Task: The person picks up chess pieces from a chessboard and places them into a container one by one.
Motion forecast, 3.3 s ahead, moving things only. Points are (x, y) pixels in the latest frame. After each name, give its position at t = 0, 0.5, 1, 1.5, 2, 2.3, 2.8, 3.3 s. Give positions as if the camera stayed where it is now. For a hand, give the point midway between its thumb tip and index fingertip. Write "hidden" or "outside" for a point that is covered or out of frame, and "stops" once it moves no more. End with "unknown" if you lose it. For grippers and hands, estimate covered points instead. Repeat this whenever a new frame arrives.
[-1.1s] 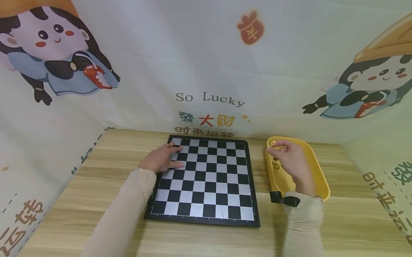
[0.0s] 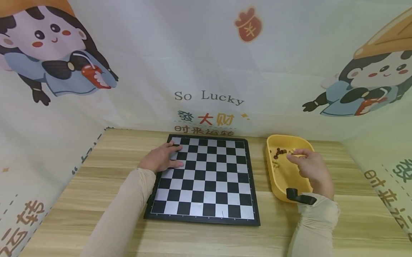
cream chess piece: (290, 153) (288, 157) (285, 162) (284, 164) (279, 170) stops
right hand: (277, 153) (275, 158) (274, 161) (273, 164) (274, 162) (274, 162) (274, 159) (273, 155)

